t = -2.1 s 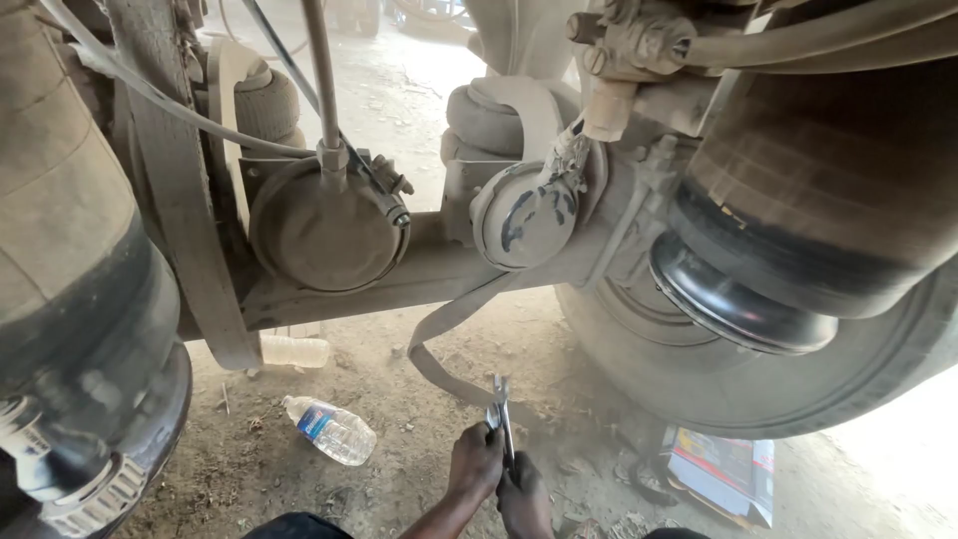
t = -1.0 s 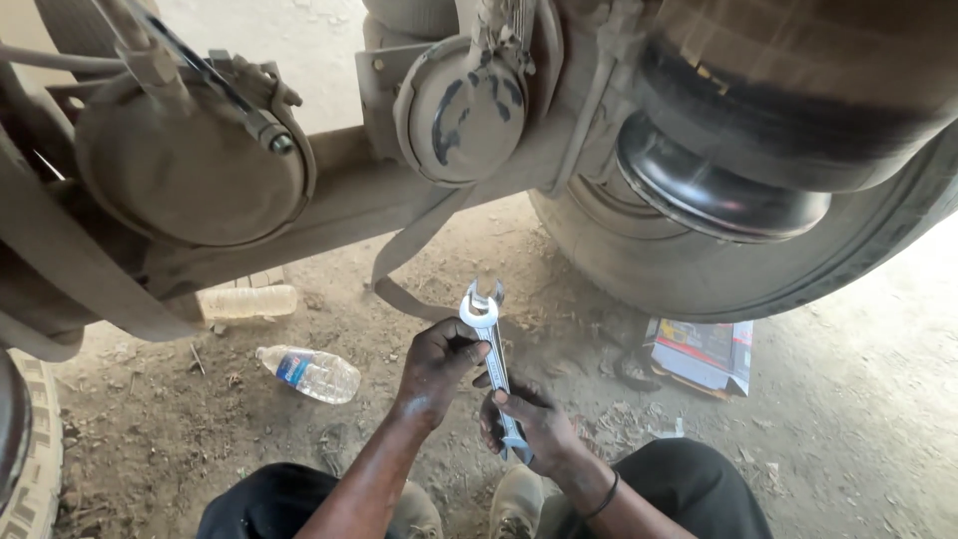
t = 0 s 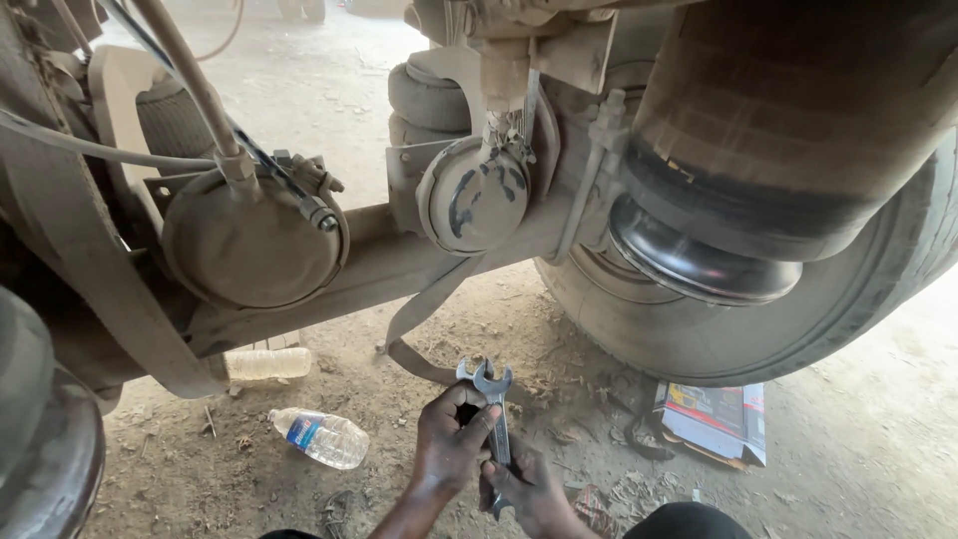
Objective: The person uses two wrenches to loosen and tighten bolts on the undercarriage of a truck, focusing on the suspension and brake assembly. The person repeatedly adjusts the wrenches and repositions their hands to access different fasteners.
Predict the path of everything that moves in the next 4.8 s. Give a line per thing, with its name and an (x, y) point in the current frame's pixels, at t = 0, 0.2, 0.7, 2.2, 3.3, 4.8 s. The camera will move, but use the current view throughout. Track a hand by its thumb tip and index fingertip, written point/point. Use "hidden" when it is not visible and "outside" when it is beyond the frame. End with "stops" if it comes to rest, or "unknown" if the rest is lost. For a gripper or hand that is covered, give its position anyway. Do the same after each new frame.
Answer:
smaller open-ended steel wrench: (488, 427) (488, 429) (481, 317) (515, 178) (490, 156) (512, 163)
larger open-ended steel wrench: (498, 440) (504, 440) (527, 316) (580, 319) (446, 233) (458, 177)
dusty hex nut of air hose fitting: outside outside outside outside outside (546, 20)
left hand: (496, 413)/(489, 415) (496, 416)/(491, 420) (479, 325)/(461, 297) (516, 141)/(519, 152) (502, 134)/(511, 126) (545, 175)/(498, 147)
right hand: (487, 467)/(487, 453) (489, 463)/(489, 458) (499, 362)/(482, 326) (554, 349)/(533, 343) (461, 241)/(399, 263) (530, 237)/(423, 209)

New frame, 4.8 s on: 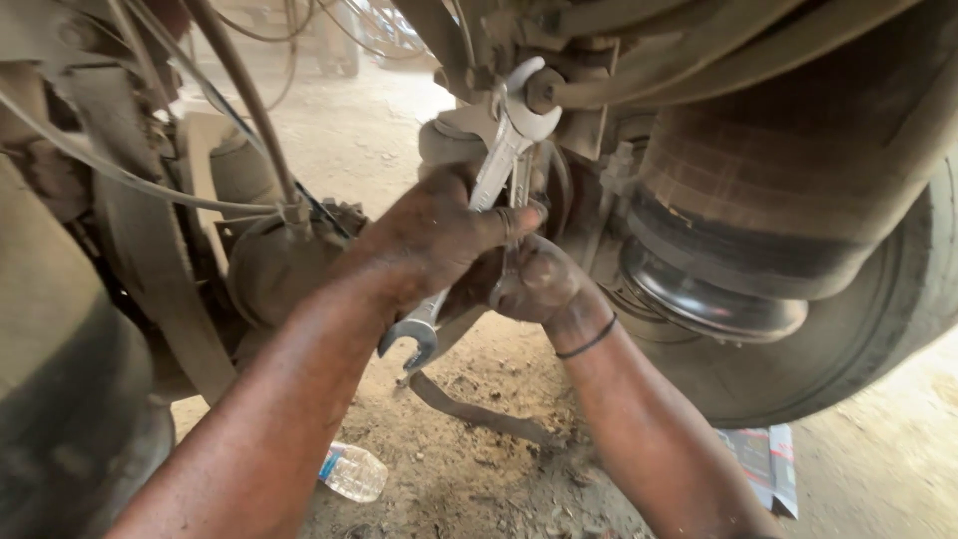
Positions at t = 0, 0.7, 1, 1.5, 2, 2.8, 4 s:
smaller open-ended steel wrench: (518, 202) (517, 198) (510, 209) (507, 203) (523, 203) (501, 198) (487, 208)
larger open-ended steel wrench: (473, 214) (468, 209) (464, 218) (461, 217) (481, 208) (503, 210) (520, 239)
dusty hex nut of air hose fitting: (543, 90) (538, 85) (528, 91) (528, 87) (542, 86) (520, 80) (513, 96)
left hand: (544, 212)/(506, 188) (527, 218)/(515, 248) (537, 228)/(467, 178) (486, 217)/(477, 250) (515, 212)/(501, 273) (494, 227)/(502, 200) (485, 183)/(511, 203)
right hand: (534, 264)/(443, 240) (530, 259)/(439, 253) (544, 259)/(442, 226) (555, 252)/(414, 240) (596, 228)/(460, 177) (516, 248)/(501, 245) (501, 225)/(506, 204)

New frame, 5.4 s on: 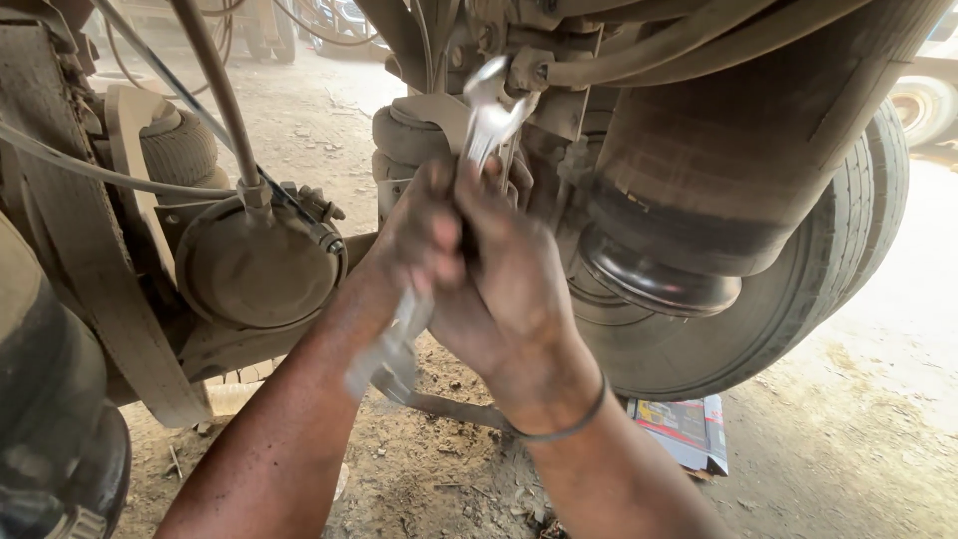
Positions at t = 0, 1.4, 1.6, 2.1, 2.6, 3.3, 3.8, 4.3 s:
smaller open-ended steel wrench: (504, 165) (491, 148) (492, 189) (499, 147) (490, 190) (497, 186) (493, 149) (516, 159)
larger open-ended steel wrench: (446, 228) (518, 176) (583, 263) (416, 191) (526, 243) (541, 229) (517, 208) (467, 221)
left hand: (427, 133)/(455, 115) (473, 152)/(502, 165) (482, 172)/(507, 198) (380, 199)/(394, 196) (485, 167)/(502, 199) (496, 164)/(517, 196) (482, 175)/(503, 192) (460, 131)/(510, 132)
right hand: (480, 171)/(452, 190) (514, 144)/(488, 163) (574, 229)/(562, 247) (479, 139)/(447, 150) (535, 217)/(530, 239) (542, 219)/(530, 238) (504, 157)/(479, 165) (498, 145)/(463, 171)

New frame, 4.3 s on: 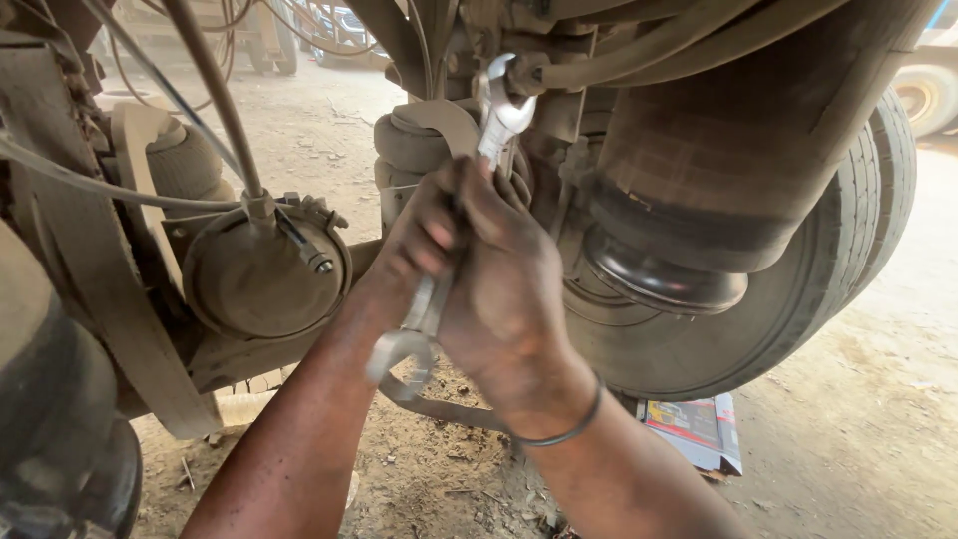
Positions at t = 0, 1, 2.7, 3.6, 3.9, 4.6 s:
smaller open-ended steel wrench: (504, 162) (498, 151) hidden (482, 98) (484, 143) (489, 180)
larger open-ended steel wrench: (455, 228) (435, 214) (420, 219) (444, 195) (500, 204) (545, 211)
left hand: (447, 136)/(497, 135) (391, 137)/(447, 121) (380, 158)/(412, 131) (439, 175)/(461, 156) (462, 181)/(485, 180) (488, 157)/(514, 187)
right hand: (484, 150)/(449, 177) (473, 135)/(438, 161) (468, 126)/(421, 151) (509, 131)/(471, 162) (518, 136)/(482, 182) (552, 202)/(527, 227)

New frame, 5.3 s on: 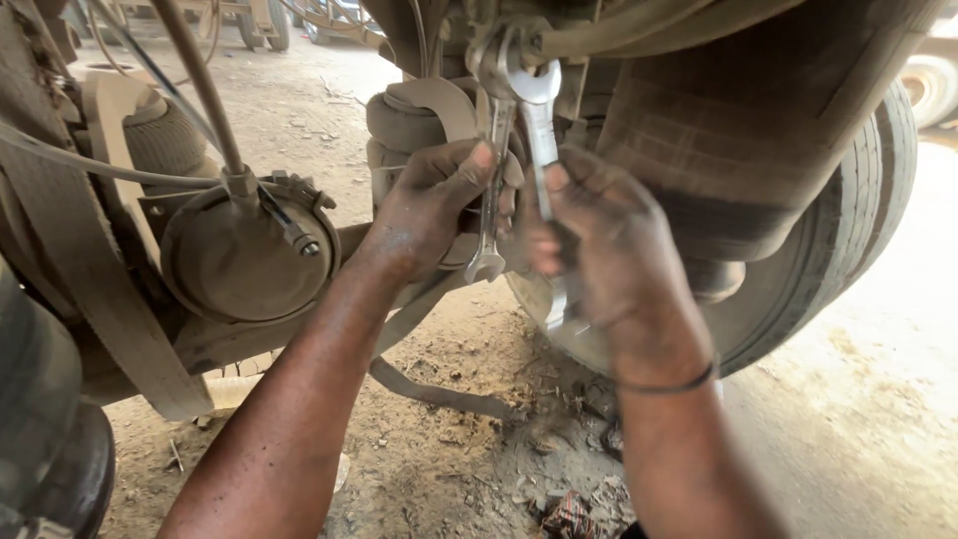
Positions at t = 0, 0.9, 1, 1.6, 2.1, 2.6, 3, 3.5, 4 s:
smaller open-ended steel wrench: (494, 162) hidden hidden (489, 172) (481, 95) (494, 126) (486, 166) (518, 112) hidden
larger open-ended steel wrench: (546, 183) (490, 238) (458, 190) (518, 229) (497, 179) (404, 180) (559, 259) (400, 167) (387, 154)
left hand: (487, 146)/(516, 178) (483, 158)/(508, 160) (449, 140)/(486, 138) (482, 146)/(510, 179) (463, 132)/(506, 162) (383, 108)/(442, 101) (480, 158)/(502, 191) (334, 122)/(351, 38) (358, 123)/(376, 96)
right hand: (547, 163)/(535, 200) (493, 186)/(467, 191) (482, 141)/(450, 140) (522, 196)/(497, 222) (470, 122)/(453, 149) (462, 158)/(420, 159) (553, 238)/(543, 247) (504, 98)/(436, 71) (490, 86)/(435, 76)

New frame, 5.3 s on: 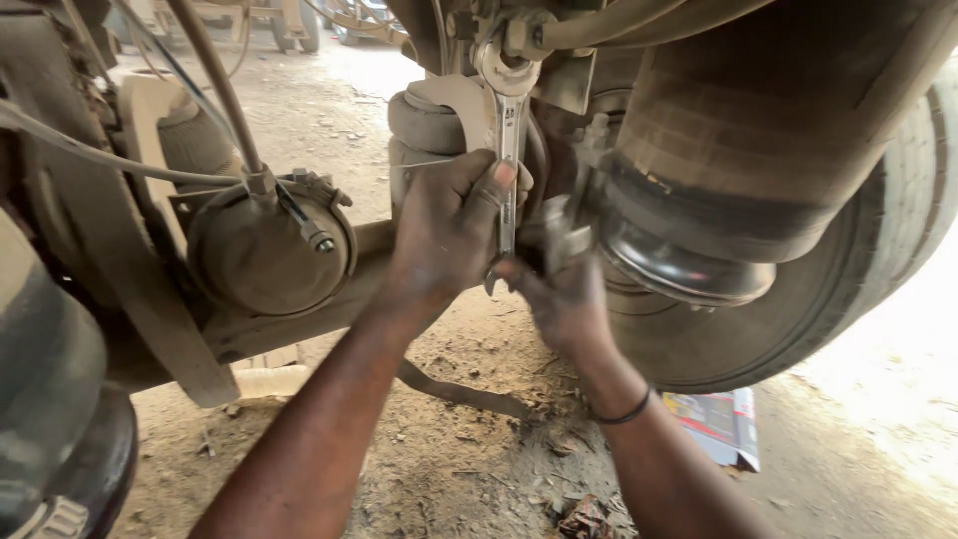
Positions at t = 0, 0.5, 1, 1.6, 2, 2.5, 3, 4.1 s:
smaller open-ended steel wrench: (509, 168) (512, 230) (474, 348) (472, 372) (465, 384) (463, 385) (457, 395) (460, 404)
larger open-ended steel wrench: (564, 255) (554, 277) (519, 393) (509, 407) (500, 407) (495, 409) (489, 411) (491, 420)
dusty hex nut of air hose fitting: (528, 34) (518, 34) (511, 43) (505, 41) hidden hidden hidden hidden
left hand: (507, 168)/(500, 202) (540, 52)/outside (568, 56)/outside (563, 48)/(517, 14) (541, 9)/outside (550, 38)/(516, 23) (535, 33)/(498, 21) (548, 29)/(524, 20)
right hand: (506, 257)/(519, 241) (513, 279)/(518, 290) (487, 390)/(493, 412) (482, 405)/(484, 424) (474, 416)/(481, 437) (472, 421)/(478, 441) (467, 426)/(476, 447) (468, 430)/(477, 454)

